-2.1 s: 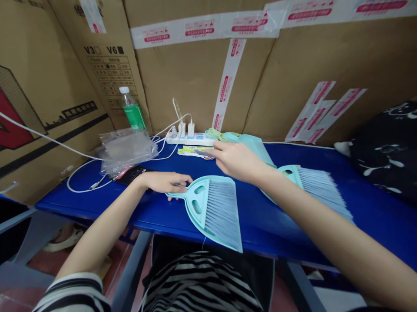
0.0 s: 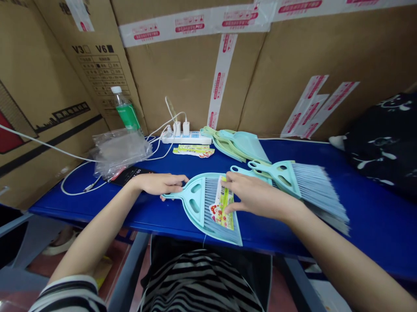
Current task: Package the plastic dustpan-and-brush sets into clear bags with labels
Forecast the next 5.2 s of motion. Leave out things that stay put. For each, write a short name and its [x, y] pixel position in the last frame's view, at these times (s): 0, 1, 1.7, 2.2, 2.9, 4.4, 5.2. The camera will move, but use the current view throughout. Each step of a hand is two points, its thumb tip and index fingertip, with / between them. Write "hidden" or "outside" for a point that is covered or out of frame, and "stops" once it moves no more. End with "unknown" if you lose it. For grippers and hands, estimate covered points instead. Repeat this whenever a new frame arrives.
left hand: [188, 192]/[188, 192] [188, 192]/[188, 192] [187, 192]/[189, 191] [188, 192]/[187, 192] [188, 190]/[188, 192] [181, 180]/[185, 186] [181, 182]/[181, 190]
right hand: [225, 212]/[223, 193] [222, 213]/[214, 191] [225, 207]/[218, 188] [222, 207]/[219, 189] [221, 206]/[216, 192] [221, 181]/[219, 173] [231, 170]/[231, 169]

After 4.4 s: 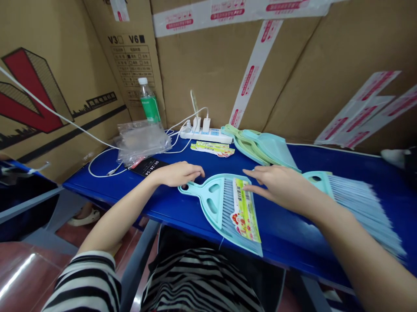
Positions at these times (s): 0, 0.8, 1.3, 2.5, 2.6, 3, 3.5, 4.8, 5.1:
light blue dustpan-and-brush set: [227, 205] [227, 205] [227, 205] [227, 205] [227, 205] [227, 205] [227, 205] [229, 203] [234, 201]
yellow printed label card: [245, 211] [245, 211] [245, 211] [245, 211] [245, 211] [245, 211] [245, 211] [247, 211] [253, 206]
clear plastic bag: hidden hidden hidden hidden hidden hidden [140, 138] [180, 156] [184, 158]
left hand: [199, 176]/[203, 182] [200, 178]/[198, 186] [199, 178]/[198, 185] [204, 180]/[193, 186] [204, 181]/[194, 187] [170, 142]/[168, 139] [157, 142]/[159, 128] [204, 171]/[201, 176] [196, 167]/[204, 167]
right hand: [242, 183]/[240, 173] [254, 172]/[253, 171] [255, 171]/[254, 170] [249, 177]/[241, 178] [250, 177]/[242, 180] [246, 178]/[245, 181] [239, 174]/[234, 178] [246, 174]/[242, 180] [253, 174]/[244, 177]

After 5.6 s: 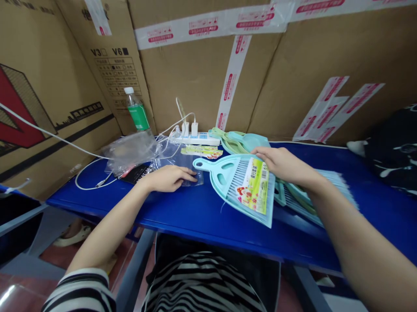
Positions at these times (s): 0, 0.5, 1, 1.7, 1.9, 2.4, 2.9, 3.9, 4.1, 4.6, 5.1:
light blue dustpan-and-brush set: [238, 180] [235, 185] [228, 186] [221, 187] [219, 190] [214, 188] [214, 187] [211, 188] [210, 189] [211, 183] [208, 181]
yellow printed label card: [255, 185] [248, 188] [240, 190] [231, 190] [229, 196] [224, 192] [225, 191] [222, 195] [221, 195] [223, 188] [222, 186]
clear plastic bag: [175, 165] [168, 168] [171, 169] [182, 180] [187, 179] [190, 184] [189, 183] [193, 189] [193, 189] [197, 185] [202, 185]
left hand: [180, 180]/[197, 184] [183, 175]/[189, 169] [185, 174]/[193, 170] [193, 181]/[202, 179] [194, 178]/[202, 177] [194, 169]/[199, 170] [175, 166]/[181, 167] [174, 168]/[179, 168] [172, 169]/[178, 171] [172, 169]/[179, 172] [170, 167]/[177, 169]
right hand: [255, 154]/[248, 164] [247, 161]/[244, 169] [244, 162]/[239, 170] [237, 162]/[230, 170] [234, 164]/[227, 172] [233, 164]/[226, 172] [234, 163]/[229, 170] [228, 165]/[229, 174] [227, 165]/[230, 173] [230, 171]/[225, 161] [227, 167]/[224, 157]

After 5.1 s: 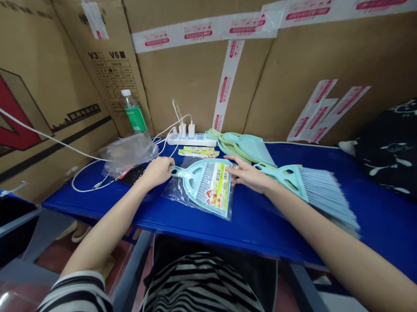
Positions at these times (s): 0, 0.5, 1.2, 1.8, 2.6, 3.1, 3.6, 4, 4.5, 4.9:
light blue dustpan-and-brush set: [204, 182] [203, 182] [197, 181] [199, 184] [200, 185] [204, 181] [211, 183] [211, 180] stops
yellow printed label card: [218, 186] [217, 187] [209, 187] [211, 192] [210, 194] [218, 188] [227, 185] [227, 180] stops
clear plastic bag: [198, 186] [198, 186] [201, 190] [203, 193] [204, 194] [208, 189] [216, 187] [218, 183] stops
left hand: [166, 168]/[174, 171] [166, 167]/[173, 169] [164, 162]/[168, 163] [167, 163]/[170, 162] [172, 167]/[176, 169] [177, 173]/[177, 173] [185, 179]/[180, 179] stops
right hand: [223, 168]/[220, 158] [225, 169]/[220, 162] [233, 180]/[221, 165] [233, 175]/[226, 175] [235, 176]/[227, 177] [237, 171]/[224, 162] [238, 172]/[228, 161] [241, 175]/[224, 166] [242, 174]/[226, 169] [240, 173]/[227, 169]

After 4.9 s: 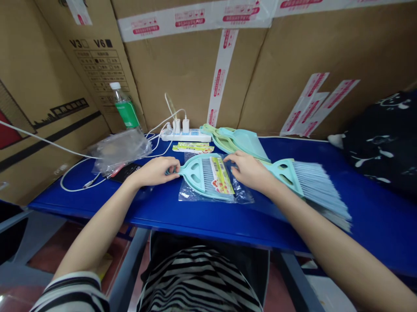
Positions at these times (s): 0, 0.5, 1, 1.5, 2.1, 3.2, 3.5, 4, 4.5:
light blue dustpan-and-brush set: [205, 175] [206, 176] [206, 175] [205, 175] [206, 176] [205, 176] [204, 178] [198, 178] [197, 178]
yellow printed label card: [220, 175] [221, 176] [220, 176] [219, 176] [217, 175] [217, 175] [216, 178] [209, 182] [204, 185]
clear plastic bag: [212, 179] [213, 179] [212, 180] [212, 180] [212, 179] [212, 179] [211, 181] [203, 185] [202, 187]
left hand: [178, 176]/[176, 176] [178, 175]/[175, 176] [178, 176]/[176, 176] [178, 176]/[175, 175] [178, 175]/[175, 176] [177, 175]/[175, 176] [176, 174]/[174, 174] [169, 165]/[174, 168] [178, 168]/[182, 172]
right hand: [233, 168]/[222, 164] [227, 170]/[222, 168] [225, 172]/[220, 169] [224, 176]/[219, 169] [221, 175]/[217, 167] [221, 168]/[220, 170] [226, 167]/[219, 169] stops

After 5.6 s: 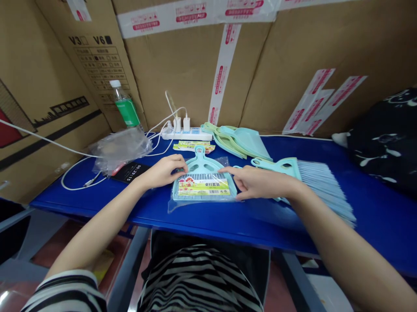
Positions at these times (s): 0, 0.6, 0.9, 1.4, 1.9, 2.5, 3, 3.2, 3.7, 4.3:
left hand: [186, 173]/[187, 176] [172, 220]/[194, 196] [182, 202]/[182, 199] [186, 184]/[185, 185] [184, 183]/[187, 181] [180, 181]/[196, 187] [180, 182]/[203, 187] [180, 182]/[204, 187] [175, 176]/[191, 187] [175, 175]/[177, 184]
right hand: [236, 198]/[216, 175] [236, 210]/[225, 200] [228, 194]/[234, 198] [228, 189]/[229, 192] [230, 190]/[221, 181] [232, 188]/[222, 181] [225, 182]/[213, 182] [216, 186]/[201, 187] [230, 183]/[214, 187] [238, 179]/[231, 188]

